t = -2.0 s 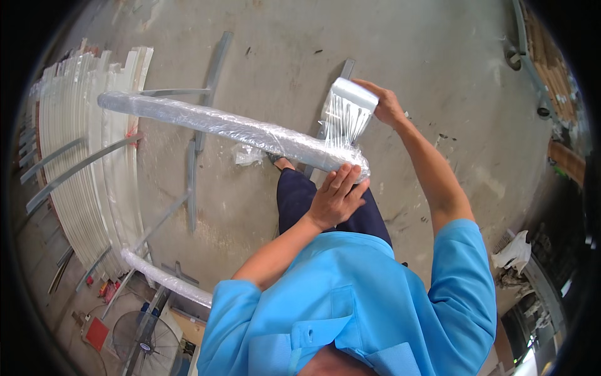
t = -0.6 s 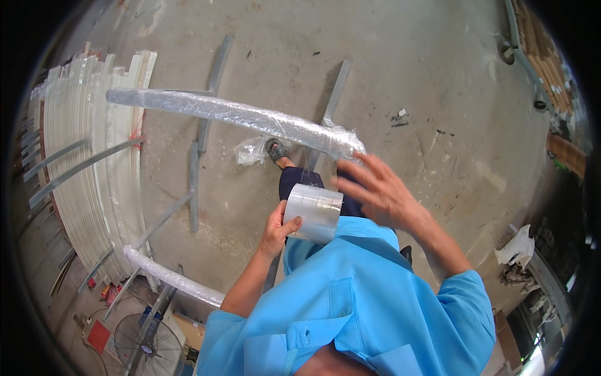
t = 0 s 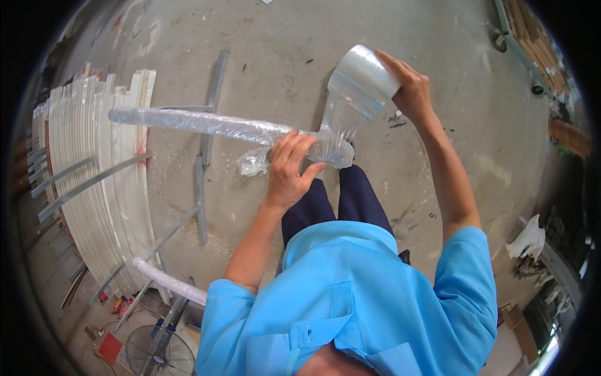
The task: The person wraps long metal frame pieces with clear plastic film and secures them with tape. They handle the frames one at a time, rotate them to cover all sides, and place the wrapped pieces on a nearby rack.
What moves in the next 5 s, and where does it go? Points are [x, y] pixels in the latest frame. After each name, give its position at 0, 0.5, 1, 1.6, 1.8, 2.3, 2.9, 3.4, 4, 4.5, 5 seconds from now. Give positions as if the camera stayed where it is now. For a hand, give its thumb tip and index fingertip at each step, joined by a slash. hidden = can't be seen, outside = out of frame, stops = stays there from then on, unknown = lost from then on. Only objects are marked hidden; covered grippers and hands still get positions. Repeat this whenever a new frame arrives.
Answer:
roll of clear plastic film: [364, 79] [319, 103] [302, 145] [323, 204] [336, 184] [354, 92] [357, 144] [344, 201] [282, 174] [279, 151] [279, 96]
left hand: [319, 160]/[311, 143] [302, 157]/[288, 140] [297, 173]/[288, 159] [316, 211]/[317, 198] [325, 184]/[329, 171] [320, 156]/[331, 133] [325, 156]/[332, 134] [339, 156]/[339, 153] [275, 180]/[263, 155] [276, 155]/[274, 145] [283, 109]/[282, 104]
right hand: [384, 81]/[379, 53] [333, 99]/[319, 83] [320, 135]/[299, 119] [365, 197]/[350, 176] [349, 186]/[333, 172] [368, 92]/[365, 68] [372, 140]/[365, 126] [351, 190]/[352, 187] [296, 178]/[304, 177] [295, 185]/[308, 177] [274, 86]/[265, 68]

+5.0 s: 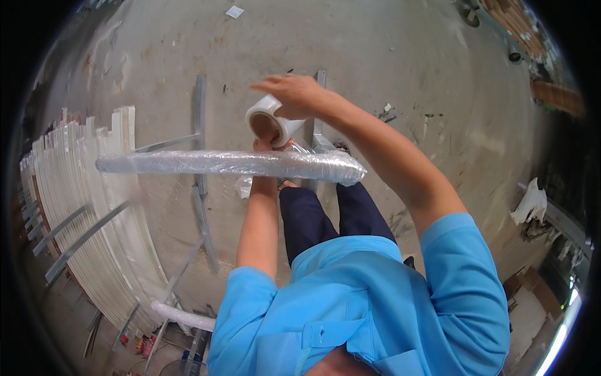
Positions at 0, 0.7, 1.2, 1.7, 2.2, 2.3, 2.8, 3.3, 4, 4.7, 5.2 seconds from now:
roll of clear plastic film: [274, 120] [403, 137] [366, 224] [320, 211] [355, 152] [352, 138] [324, 122] [303, 134] [308, 205] [321, 207] [306, 132]
left hand: [279, 133]/[276, 126] [292, 138]/[300, 132] [325, 196]/[322, 175] [309, 233]/[306, 213] [345, 159]/[342, 139] [344, 144]/[336, 124] [343, 179]/[350, 155] [300, 185]/[281, 173] [305, 231]/[300, 214] [301, 229]/[303, 202] [259, 183]/[263, 186]
right hand: [271, 113]/[257, 94] [382, 120]/[369, 123] [374, 213]/[357, 191] [336, 209]/[335, 186] [377, 139]/[385, 112] [369, 124]/[364, 98] [334, 111]/[323, 97] [313, 124]/[302, 112] [325, 181]/[310, 151] [332, 204]/[311, 190] [310, 119]/[305, 111]

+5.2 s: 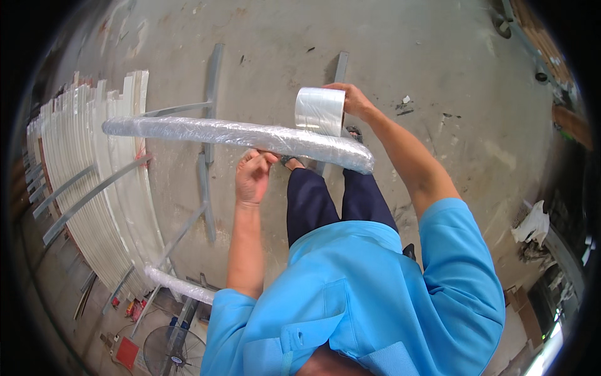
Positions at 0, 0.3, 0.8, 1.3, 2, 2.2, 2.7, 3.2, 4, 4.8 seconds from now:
roll of clear plastic film: [319, 111] [315, 118] [318, 118] [309, 150] [306, 181] [298, 188] [295, 172] [319, 103] [301, 181] [315, 123]
left hand: [264, 157]/[268, 161] [295, 163]/[279, 145] [311, 148]/[299, 118] [304, 142]/[299, 132] [308, 150]/[315, 145] [291, 149]/[308, 155] [286, 183]/[269, 138] [241, 135]/[253, 126] [292, 166]/[300, 162] [303, 119]/[312, 117]
right hand: [325, 99]/[321, 90] [317, 106]/[311, 101] [300, 105]/[297, 106] [290, 108]/[274, 95] [322, 188]/[311, 178] [323, 189]/[317, 177] [327, 156]/[329, 144] [320, 97]/[315, 82] [353, 140]/[345, 125] [334, 118]/[340, 93]

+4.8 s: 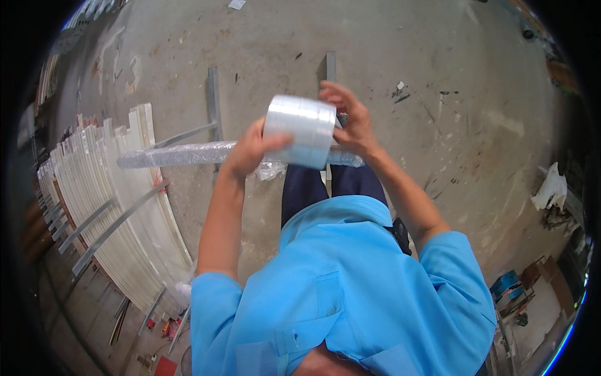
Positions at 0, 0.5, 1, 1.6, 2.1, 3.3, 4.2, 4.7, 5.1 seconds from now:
roll of clear plastic film: [300, 131] [309, 121] [302, 137] [331, 192] [339, 206] [329, 117] [307, 142] [320, 189] [346, 181]
left hand: [284, 131]/[297, 126] [299, 196]/[300, 191] [304, 166]/[296, 154] [318, 177]/[322, 177] [314, 182]/[329, 187] [346, 170]/[352, 153] [309, 153]/[290, 131] [322, 191]/[327, 189] [341, 199]/[340, 201]
right hand: [317, 122]/[317, 98] [327, 129]/[322, 123] [320, 139]/[324, 143] [366, 149]/[358, 129] [360, 195]/[350, 185] [339, 121]/[341, 109] [313, 128]/[319, 131] [359, 171]/[355, 166] [359, 172]/[350, 170]

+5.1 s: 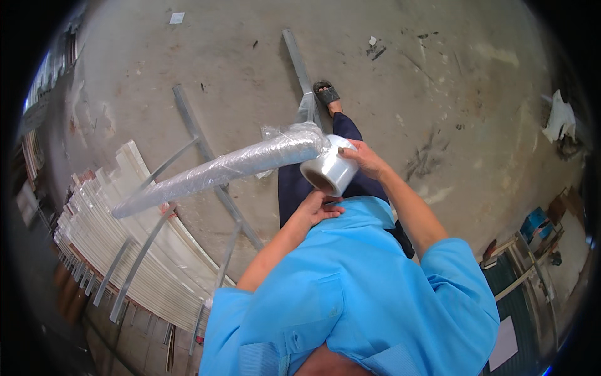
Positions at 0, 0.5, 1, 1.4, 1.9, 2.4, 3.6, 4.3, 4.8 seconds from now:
roll of clear plastic film: [330, 165] [361, 175] [283, 97] [269, 108] [268, 127] [310, 177] [271, 113] [264, 136] [294, 181]
left hand: [331, 185]/[332, 185] [331, 188]/[336, 170] [265, 106]/[253, 98] [250, 133]/[242, 127] [278, 143]/[258, 135] [292, 160]/[290, 153] [254, 159]/[260, 144] [277, 159]/[274, 155] [281, 167]/[291, 163]
right hand: [340, 152]/[332, 151] [371, 166]/[356, 156] [301, 46]/[280, 70] [267, 72]/[266, 87] [251, 99]/[265, 112] [313, 111]/[321, 109] [259, 93]/[264, 102] [257, 110]/[277, 118] [318, 194]/[320, 175]

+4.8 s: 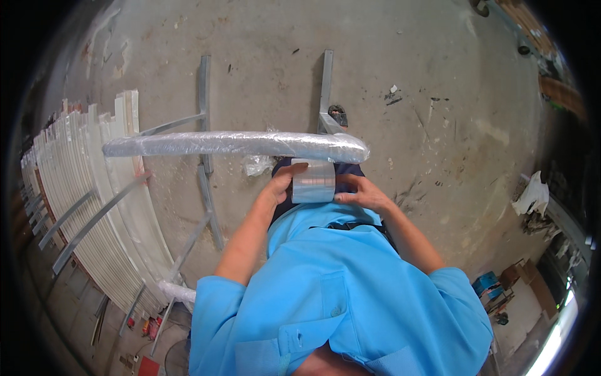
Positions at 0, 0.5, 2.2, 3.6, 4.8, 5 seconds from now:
roll of clear plastic film: [314, 181] [303, 148] [307, 187] [300, 163] [251, 137] [274, 95]
left hand: [306, 165]/[311, 166] [275, 134]/[295, 129] [294, 159]/[309, 164] [298, 161]/[289, 148] [211, 130]/[241, 114] [236, 125]/[252, 119]
right hand: [339, 198]/[339, 184] [338, 178]/[318, 139] [323, 218]/[322, 201] [301, 125]/[312, 98] [280, 172]/[269, 126] [276, 100]/[277, 88]

